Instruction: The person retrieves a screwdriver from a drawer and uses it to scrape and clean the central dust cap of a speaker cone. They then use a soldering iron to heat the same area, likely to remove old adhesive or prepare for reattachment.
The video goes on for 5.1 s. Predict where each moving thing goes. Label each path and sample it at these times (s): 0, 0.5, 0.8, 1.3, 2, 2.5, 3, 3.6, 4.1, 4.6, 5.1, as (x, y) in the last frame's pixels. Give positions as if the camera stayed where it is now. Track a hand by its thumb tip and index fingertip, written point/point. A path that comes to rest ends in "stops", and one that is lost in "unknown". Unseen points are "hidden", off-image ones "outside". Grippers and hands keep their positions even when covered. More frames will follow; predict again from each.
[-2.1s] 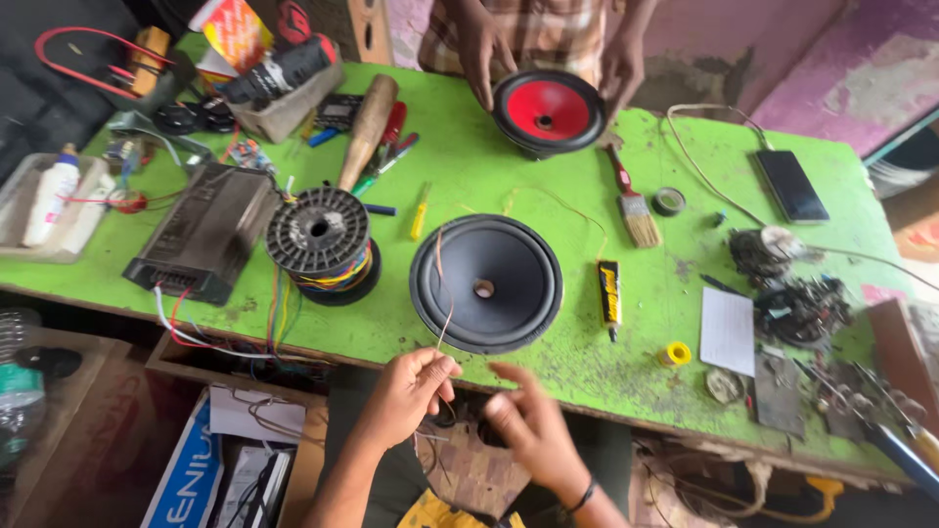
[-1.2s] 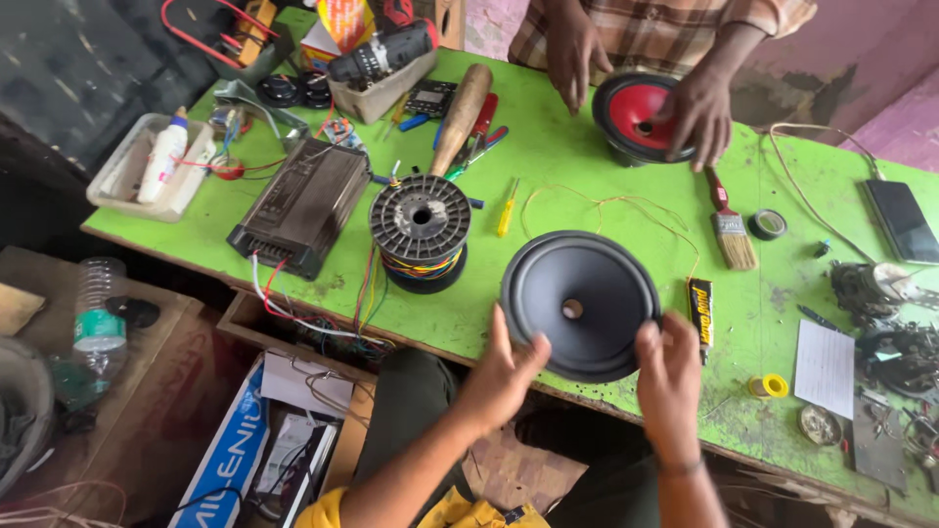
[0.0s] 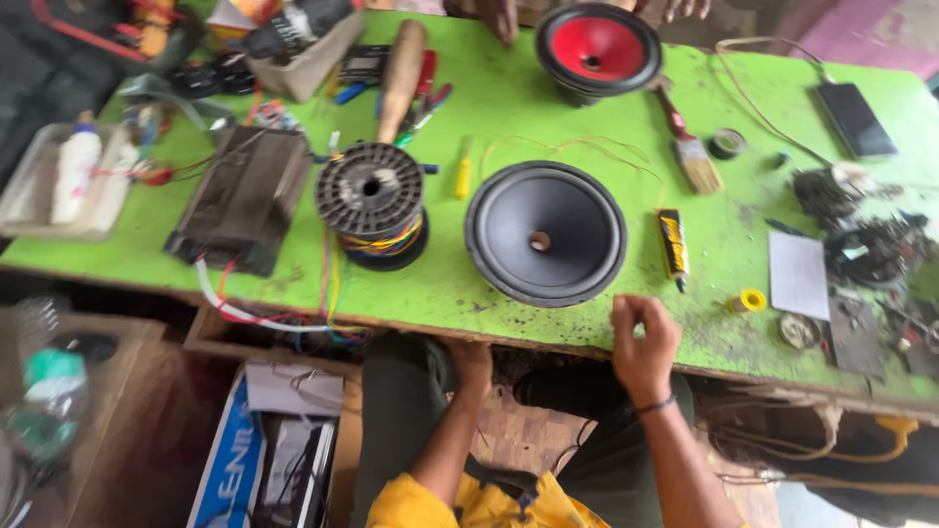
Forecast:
wooden drawer with compartments: hidden (533, 358) (538, 398) (529, 406) (529, 406) (529, 406) (529, 406) (529, 406) (530, 425) stops
small remote with blue buttons: hidden hidden (508, 356) (508, 356) (508, 356) (508, 356) (508, 356) (508, 356) (508, 356) (508, 356) (493, 399)
left hand: (483, 292)/(426, 278) (485, 329)/(441, 316) (459, 436)/(420, 431) (377, 459)/(369, 433) (516, 503)/(496, 452) (511, 504)/(496, 456) (506, 512)/(490, 462) (500, 512)/(492, 468) (488, 524)/(490, 505) (486, 526)/(488, 506) outside/(492, 503)
right hand: (616, 300)/(619, 307) (634, 343)/(632, 341) (645, 436)/(644, 425) (571, 385)/(578, 367) (603, 364)/(608, 360) (567, 504)/(577, 478) (548, 512)/(560, 473) (551, 510)/(561, 479) outside/(563, 504) (485, 368)/(498, 331) (484, 413)/(489, 353)

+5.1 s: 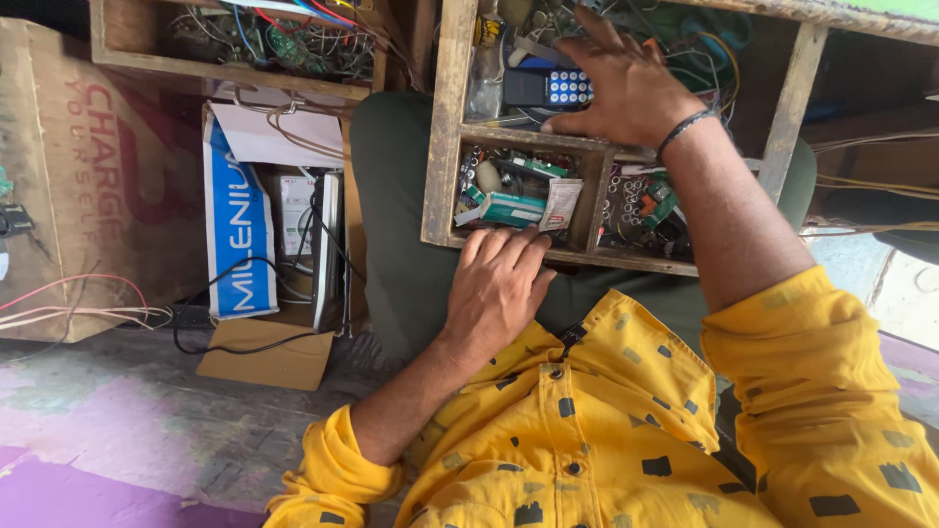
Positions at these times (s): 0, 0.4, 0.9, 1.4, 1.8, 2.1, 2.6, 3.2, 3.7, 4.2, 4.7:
small remote with blue buttons: (566, 88) (655, 11) (654, 35) (648, 40) hidden hidden hidden hidden hidden hidden hidden
yellow tape roll: hidden hidden (610, 109) (651, 105) hidden hidden hidden hidden hidden hidden hidden
left hand: (551, 277)/(546, 236) (553, 279)/(545, 232) (552, 281)/(545, 234) (552, 283)/(545, 236) (547, 276)/(545, 236) (536, 270)/(530, 234) (534, 261)/(539, 238) (531, 266)/(539, 246) (534, 268)/(539, 238) (600, 226)/(587, 172) (664, 224)/(656, 202)
right hand: (537, 126)/(548, 29) (611, 17)/outside (638, 75)/(653, 17) (653, 96)/outside outside (645, 113)/(676, 11) (699, 84)/(715, 65) (644, 209)/(635, 187) (631, 208)/(625, 207) (663, 183)/(664, 161) (748, 161)/(696, 179)

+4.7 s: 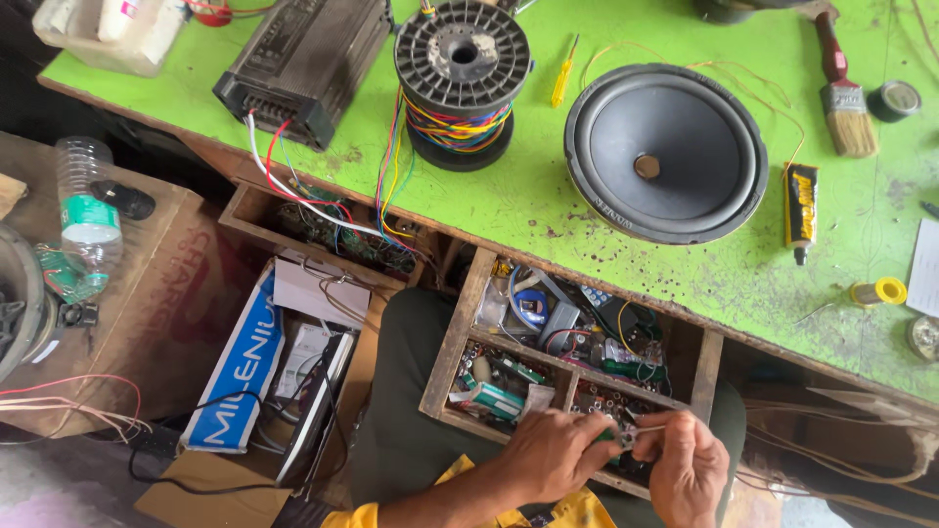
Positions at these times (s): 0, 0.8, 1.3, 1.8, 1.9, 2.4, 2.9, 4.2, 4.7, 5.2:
wooden drawer with compartments: (575, 367) (583, 325) (543, 291) hidden hidden hidden hidden hidden (637, 337) (591, 324)
green-handled screwdriver: (616, 433) (832, 256) hidden hidden hidden hidden hidden hidden (815, 289) (815, 289)
spool of coloured wire: (461, 79) (461, 79) (461, 79) (479, 85) (482, 89) (470, 160) (426, 130) (398, 155) stops
tapered wooden mandrel: hidden outside outside outside outside outside (537, 4) outside (504, 16) (499, 40)
left hand: (614, 453)/(609, 432) (528, 385)/(527, 372) (567, 302)/(560, 278) (487, 123)/(407, 42) (492, 135)/(422, 61) (436, 178)/(425, 163) (450, 174)/(360, 132) (429, 218)/(400, 195) unknown
right hand: (682, 414)/(646, 419) (778, 291)/(821, 267) (804, 191)/(857, 169) (715, 116)/(744, 90) (709, 83)/(736, 62) outside (552, 37)/(522, 15) (522, 23)/(521, 27) (667, 388)/(701, 363) (618, 370)/(644, 331)

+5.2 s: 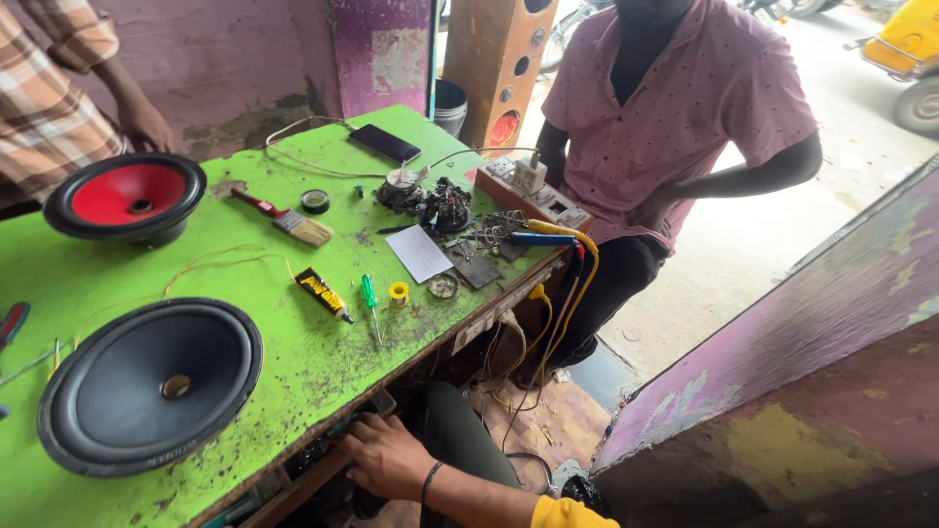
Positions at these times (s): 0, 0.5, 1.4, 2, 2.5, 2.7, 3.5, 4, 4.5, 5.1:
wooden drawer with compartments: (293, 477) (331, 521) outside outside outside outside outside outside outside (321, 519)
red-handled screwdriver: hidden hidden hidden hidden hidden hidden hidden (345, 447) (334, 445) (225, 321)
small remote with blue buttons: hidden hidden hidden (314, 468) (314, 468) (314, 468) (279, 482) (328, 479) hidden hidden
small remote with blue buttons: hidden hidden hidden hidden hidden hidden hidden (335, 503) (308, 456) hidden
left hand: (263, 501)/(231, 499) outside outside outside outside outside outside outside outside outside
right hand: (343, 477)/(328, 434) outside outside/(97, 510) (298, 483)/(296, 473) (221, 405)/(218, 382) (241, 444)/(234, 419) (319, 515)/(300, 506) (344, 462)/(348, 458) (331, 459)/(337, 445) (233, 332)/(225, 324)

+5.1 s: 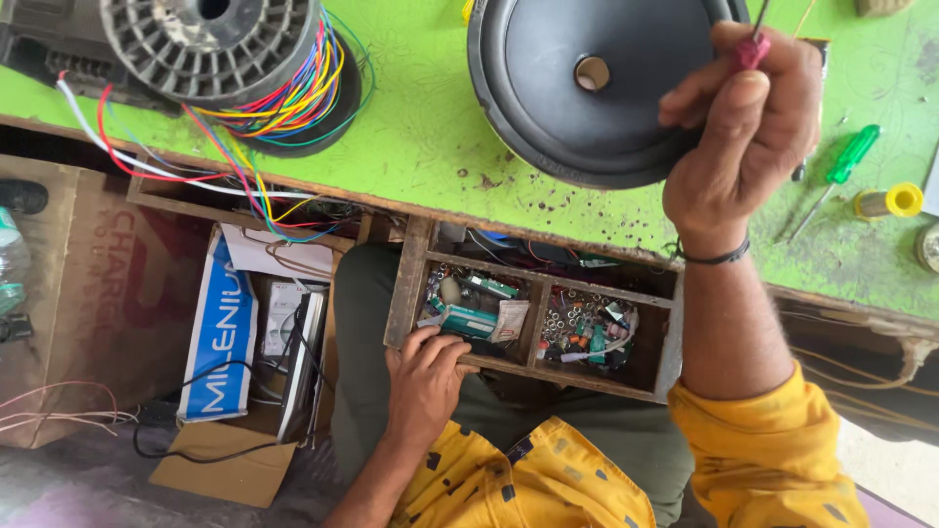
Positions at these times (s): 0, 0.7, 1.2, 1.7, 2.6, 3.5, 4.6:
black speaker: (605, 70) (605, 70) (600, 40) (612, 93) (611, 316) (591, 157) (600, 153)
wooden drawer with compartments: (540, 293) (516, 251) hidden hidden hidden hidden hidden
red-handled screwdriver: (751, 50) (797, 25) outside (795, 2) (818, 279) (644, 204) (616, 176)
left hand: (468, 366)/(465, 347) (525, 254)/(505, 237) outside outside (544, 334)/(533, 251) (521, 114)/(542, 76) (533, 103)/(552, 78)
right hand: (756, 85)/(729, 49) (807, 45)/(761, 29) outside (791, 15)/(765, 22) (809, 304)/(784, 285) (641, 217)/(655, 186) (612, 188)/(623, 165)

